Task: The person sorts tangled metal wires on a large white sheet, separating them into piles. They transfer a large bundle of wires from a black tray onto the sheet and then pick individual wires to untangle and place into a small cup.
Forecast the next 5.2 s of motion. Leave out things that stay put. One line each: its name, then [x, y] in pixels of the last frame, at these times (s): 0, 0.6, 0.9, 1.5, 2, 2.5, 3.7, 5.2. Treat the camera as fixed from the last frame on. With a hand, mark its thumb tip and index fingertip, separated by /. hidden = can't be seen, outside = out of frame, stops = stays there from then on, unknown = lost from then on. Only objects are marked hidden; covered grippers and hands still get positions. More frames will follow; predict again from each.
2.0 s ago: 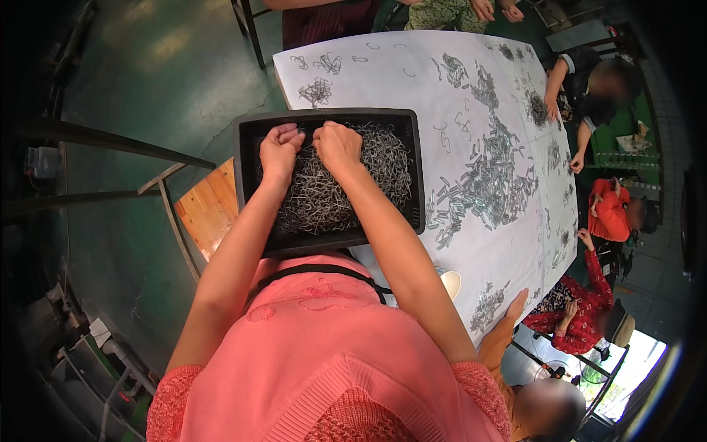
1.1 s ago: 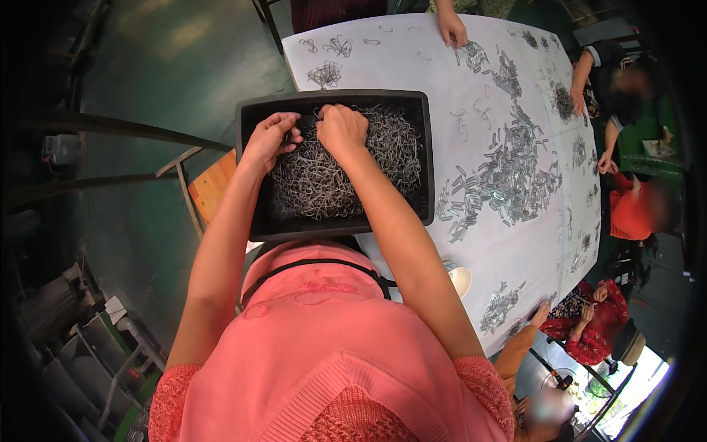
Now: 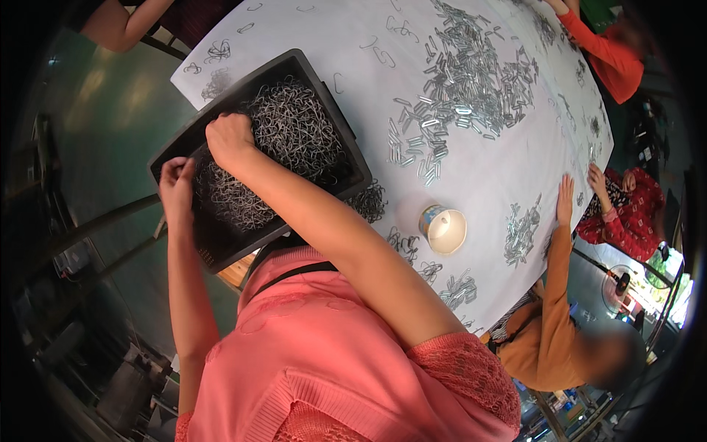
black plastic tray: [261, 160] [265, 158] [265, 158] [262, 168] [258, 174] [254, 172] [257, 165] [238, 167]
large tangled bundle of dark wire hooks: [274, 152] [266, 159] [266, 159] [266, 159] [266, 159] [266, 159] [266, 155] [242, 171]
loose pile of shiny silver clips: [470, 86] [470, 86] [482, 82] [488, 79] [489, 81] [489, 75] [494, 100] [494, 100]
left hand: [182, 158]/[183, 156] [193, 198]/[185, 204] [189, 202]/[184, 202] [187, 214]/[185, 218] [183, 219]/[181, 225] [182, 217]/[180, 222] [201, 195]/[200, 203] [196, 189]/[200, 199]
right hand: [217, 138]/[218, 137] [238, 115]/[235, 97] [400, 124]/[415, 106] [467, 79]/[475, 67] [418, 101]/[418, 76] [448, 113]/[441, 91] [276, 170]/[226, 176] [266, 168]/[220, 152]

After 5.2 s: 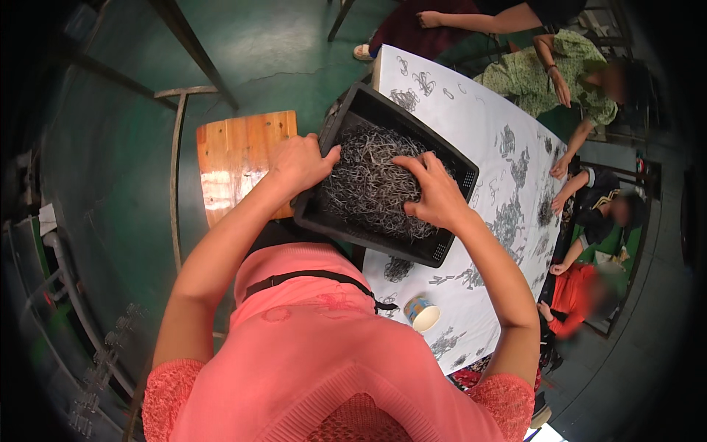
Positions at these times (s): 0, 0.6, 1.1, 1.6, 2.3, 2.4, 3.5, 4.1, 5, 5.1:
black plastic tray: [384, 177] [383, 178] [375, 180] [380, 180] [398, 187] [403, 183] [380, 184] [519, 212] [549, 215] [551, 226]
large tangled bundle of dark wire hooks: [383, 182] [389, 184] [442, 183] [485, 185] [568, 192] [565, 192] [484, 191] stops
left hand: [339, 149]/[311, 149] [346, 146]/[310, 151] [347, 139]/[314, 154] [350, 136]/[319, 154] [298, 160]/[279, 155] [295, 160]/[277, 155] [295, 143]/[276, 144] [472, 155]/[459, 144] [515, 166]/[522, 160] [526, 174]/[525, 165]
right hand: [413, 206]/[399, 161] [442, 213]/[428, 163] [510, 228]/[505, 163] [563, 230]/[566, 156] [617, 217]/[621, 176] [609, 215]/[614, 176] [431, 218]/[439, 213] [573, 300]/[596, 293] [559, 317]/[589, 321] [562, 325]/[588, 333]

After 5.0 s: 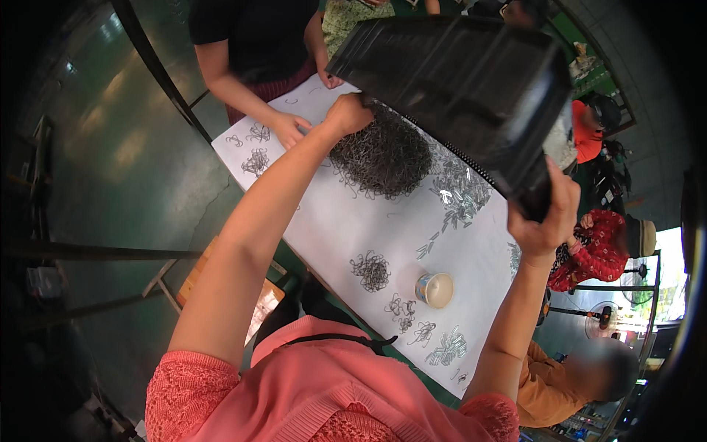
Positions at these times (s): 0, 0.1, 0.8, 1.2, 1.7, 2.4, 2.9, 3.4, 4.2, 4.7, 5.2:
black plastic tray: [464, 99] [476, 104] [314, 146] [194, 242] [123, 357] [145, 308] [147, 297] [158, 289] stops
left hand: [371, 109]/[376, 97] [380, 106]/[377, 98] [239, 241]/[232, 223] [197, 312]/[195, 298] [193, 355]/[202, 353] [190, 331]/[195, 335] [181, 320]/[191, 328] [201, 359]/[202, 361] [250, 362]/[249, 369] [310, 286]/[299, 283] [335, 319]/[335, 313]
right hand: [522, 189]/[550, 159] [538, 190]/[573, 168] [431, 206]/[461, 146] [212, 295]/[179, 248] [184, 272]/[165, 250] [246, 313]/[241, 305] [243, 319]/[237, 309] [285, 327]/[277, 311] [374, 343]/[375, 323] [342, 343]/[340, 332] [327, 324]/[331, 316]

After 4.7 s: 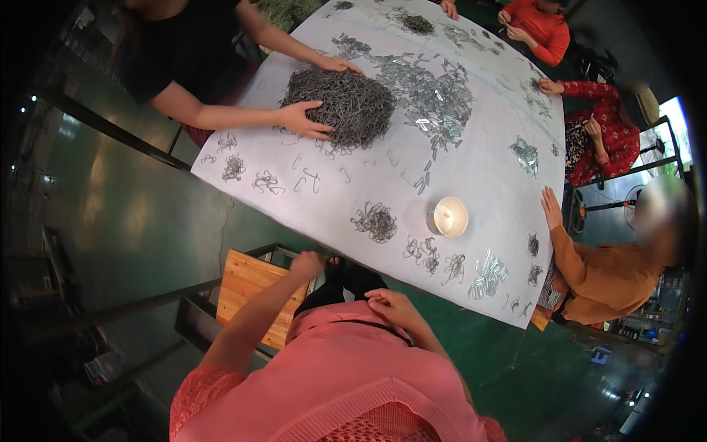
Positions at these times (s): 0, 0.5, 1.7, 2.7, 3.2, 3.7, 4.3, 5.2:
large tangled bundle of dark wire hooks: [340, 106] [340, 106] [340, 106] [340, 106] [340, 106] [340, 106] [340, 106] [354, 50]
left hand: [329, 262]/[320, 263] [371, 286]/[369, 281] [315, 254]/[320, 250] [304, 83]/[306, 76] [317, 57]/[317, 51] [226, 240]/[226, 237] [219, 302]/[218, 300] [303, 73]/[291, 32]
right hand: [372, 305]/[368, 295] [360, 293]/[363, 283] [338, 276]/[339, 274] [414, 182]/[429, 175] [410, 184]/[426, 174] [396, 219]/[410, 206] [351, 225]/[356, 212] [358, 87]/[338, 76]

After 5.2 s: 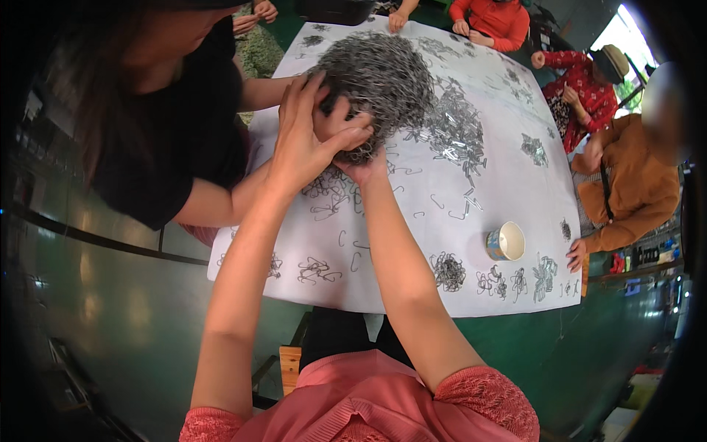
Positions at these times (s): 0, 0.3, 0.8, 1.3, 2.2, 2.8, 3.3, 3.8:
large tangled bundle of dark wire hooks: [372, 88] [377, 91] [378, 106] [388, 115] [379, 108] [383, 110] [387, 101] [388, 85]
left hand: [354, 131]/[324, 76] [407, 111]/[415, 54] [417, 85]/[416, 68] [417, 75]/[412, 68] [402, 99]/[402, 68] [398, 64]/[394, 53] [426, 78]/[420, 34] unknown
right hand: [385, 131]/[355, 122] [389, 123]/[364, 112] [397, 135]/[376, 127] [417, 122]/[392, 125] [419, 141]/[404, 143] [376, 126]/[354, 116] [400, 114]/[380, 98] [426, 74]/[403, 59]

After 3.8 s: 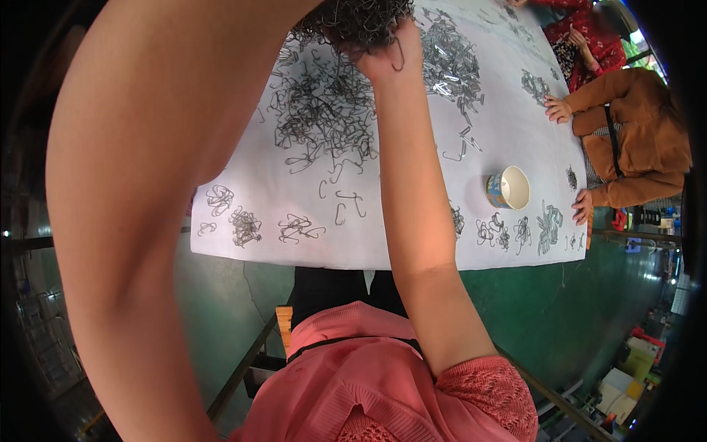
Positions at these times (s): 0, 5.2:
right hand: outside [408, 58]/[389, 54]

